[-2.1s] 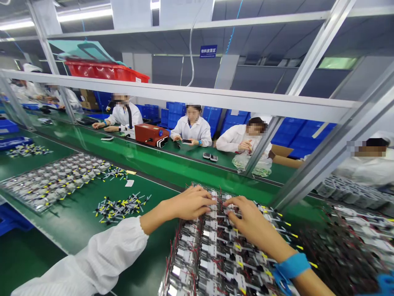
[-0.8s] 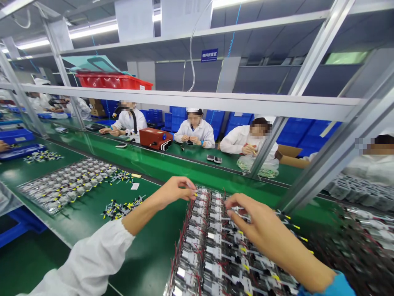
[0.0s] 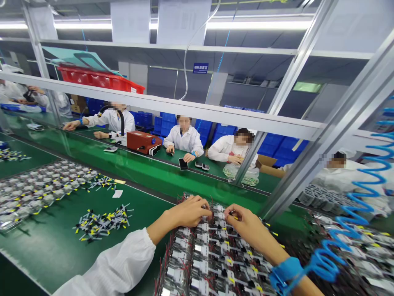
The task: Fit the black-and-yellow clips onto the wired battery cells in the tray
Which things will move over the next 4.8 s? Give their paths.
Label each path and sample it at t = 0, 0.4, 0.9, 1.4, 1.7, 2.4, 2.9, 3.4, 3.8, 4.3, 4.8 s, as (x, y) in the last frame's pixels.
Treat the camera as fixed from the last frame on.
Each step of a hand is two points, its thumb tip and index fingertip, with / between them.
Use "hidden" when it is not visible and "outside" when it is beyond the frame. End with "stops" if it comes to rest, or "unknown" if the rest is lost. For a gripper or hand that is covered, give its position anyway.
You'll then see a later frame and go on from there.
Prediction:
black-and-yellow clip: (227, 214) (209, 214) (209, 216) (209, 214) (210, 214) (212, 215) hidden hidden hidden hidden hidden
black-and-yellow clip: hidden hidden hidden hidden hidden hidden hidden hidden (114, 208) (194, 204) (222, 210)
left hand: (199, 216)/(208, 220) (206, 223)/(210, 214) (207, 222)/(209, 216) (207, 219)/(210, 215) (207, 219)/(210, 215) (206, 220)/(208, 214) (116, 216)/(124, 212) (119, 205)/(122, 202) (112, 207)/(115, 208) (186, 201)/(190, 198) (195, 209)/(207, 213)
right hand: (227, 216)/(225, 218) (214, 216)/(211, 218) (214, 217)/(211, 220) (214, 216)/(211, 220) (213, 217)/(211, 220) (215, 217)/(212, 213) (224, 217)/(221, 216) (227, 216)/(224, 215) (227, 215)/(225, 215) (204, 212)/(200, 203) (225, 213)/(222, 215)

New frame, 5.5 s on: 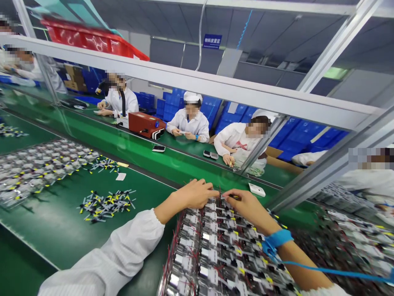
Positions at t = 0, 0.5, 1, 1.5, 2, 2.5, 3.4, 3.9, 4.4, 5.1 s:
black-and-yellow clip: hidden hidden hidden hidden hidden hidden hidden hidden (124, 193) (209, 188)
left hand: (207, 198)/(215, 198) (214, 201)/(215, 196) (215, 201)/(215, 196) (215, 200)/(214, 197) (214, 200)/(214, 197) (215, 200)/(213, 198) (212, 201)/(216, 200) (124, 198)/(133, 194) (123, 194)/(127, 193) (206, 185)/(210, 184)
right hand: (227, 198)/(223, 199) (220, 197)/(219, 198) (220, 198)/(219, 199) (219, 198)/(219, 199) (218, 197)/(218, 199) (218, 197)/(217, 199) (234, 196)/(232, 200) unknown

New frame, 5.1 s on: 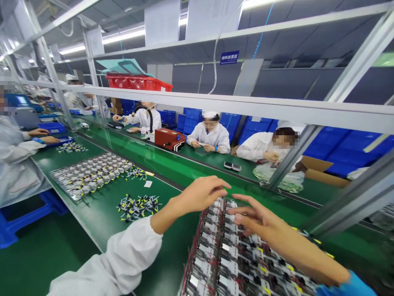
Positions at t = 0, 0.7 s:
black-and-yellow clip: (227, 195) (268, 203)
left hand: (223, 192)/(228, 192) (227, 202)/(238, 206)
right hand: (239, 212)/(233, 198) (253, 202)/(259, 203)

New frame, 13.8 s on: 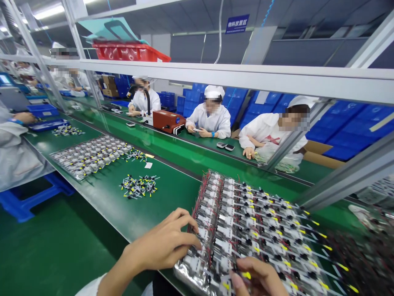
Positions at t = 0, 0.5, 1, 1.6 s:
left hand: (187, 244)/(203, 252) (193, 250)/(203, 254) (203, 256)/(207, 240) (204, 257)/(207, 243)

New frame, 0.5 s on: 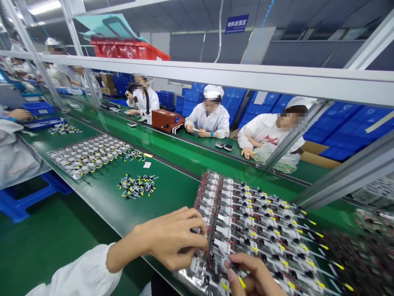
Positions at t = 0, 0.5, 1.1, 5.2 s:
black-and-yellow clip: hidden (207, 245) (204, 249) (225, 258)
left hand: (191, 250)/(201, 255) (201, 256)/(206, 241) (202, 257)/(205, 243) (193, 232)/(205, 239)

